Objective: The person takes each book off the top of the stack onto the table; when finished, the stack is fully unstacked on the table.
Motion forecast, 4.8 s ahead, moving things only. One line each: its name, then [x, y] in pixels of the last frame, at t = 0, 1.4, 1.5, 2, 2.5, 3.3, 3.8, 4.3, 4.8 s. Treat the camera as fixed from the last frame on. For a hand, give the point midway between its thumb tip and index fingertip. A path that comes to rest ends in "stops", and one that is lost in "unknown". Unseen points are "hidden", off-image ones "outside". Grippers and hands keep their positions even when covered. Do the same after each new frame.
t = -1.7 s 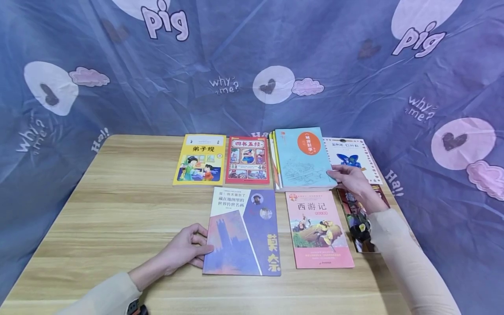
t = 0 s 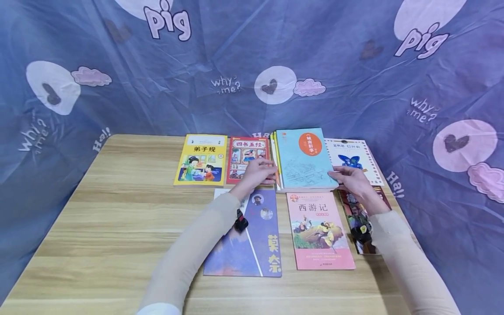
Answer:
light blue book with orange oval: [306, 158] [303, 159] [303, 159] [292, 160] [273, 157] [202, 150] [155, 153] [143, 158] [147, 160]
left hand: [281, 166] [286, 169] [286, 170] [276, 166] [254, 163] [177, 159] [124, 161] [114, 163] [123, 162]

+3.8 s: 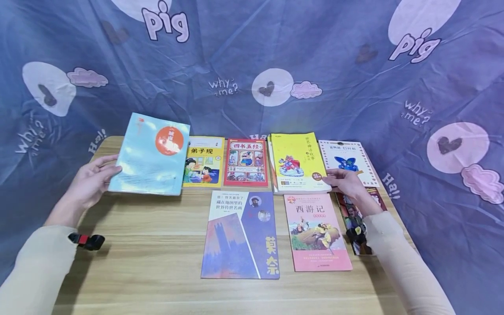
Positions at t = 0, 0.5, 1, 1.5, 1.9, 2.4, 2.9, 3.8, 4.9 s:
light blue book with orange oval: [152, 154] [140, 160] [144, 161] stops
left hand: [121, 163] [111, 164] [120, 164] [119, 163] [117, 163] [171, 156] [233, 164] [279, 170] [279, 173]

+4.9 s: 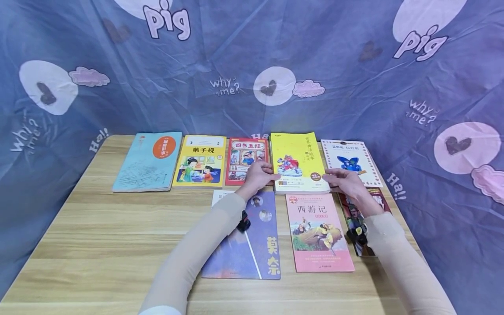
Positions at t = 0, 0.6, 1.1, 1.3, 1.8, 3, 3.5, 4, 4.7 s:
yellow mythology book: [298, 162] [292, 163] [281, 164] [272, 165] [247, 164] [201, 185] [168, 212] [162, 235] [166, 237]
left hand: [281, 172] [274, 171] [261, 170] [254, 171] [225, 171] [174, 193] [139, 225] [133, 249] [135, 248]

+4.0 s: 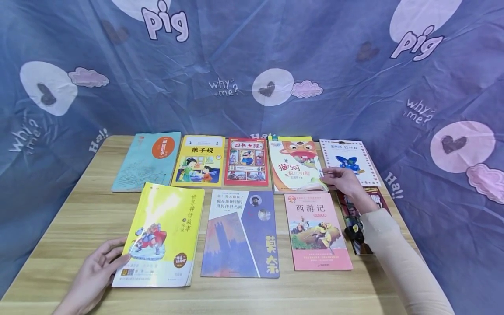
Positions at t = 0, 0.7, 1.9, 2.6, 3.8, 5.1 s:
white book with orange cat: [297, 163] [297, 163] [297, 163] [297, 163] [297, 163] [241, 156]
left hand: [133, 249] [135, 247] [242, 174] [273, 170] [280, 171] [217, 158]

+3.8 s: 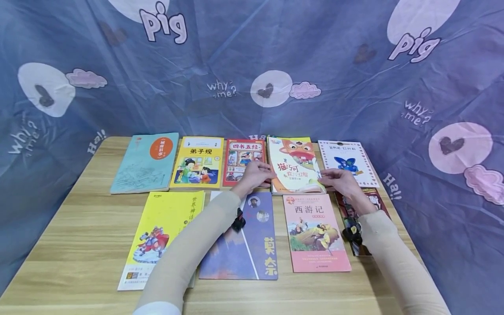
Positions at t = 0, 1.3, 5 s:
white book with orange cat: [295, 164] [239, 156] [97, 234]
left hand: [279, 172] [216, 159] unknown

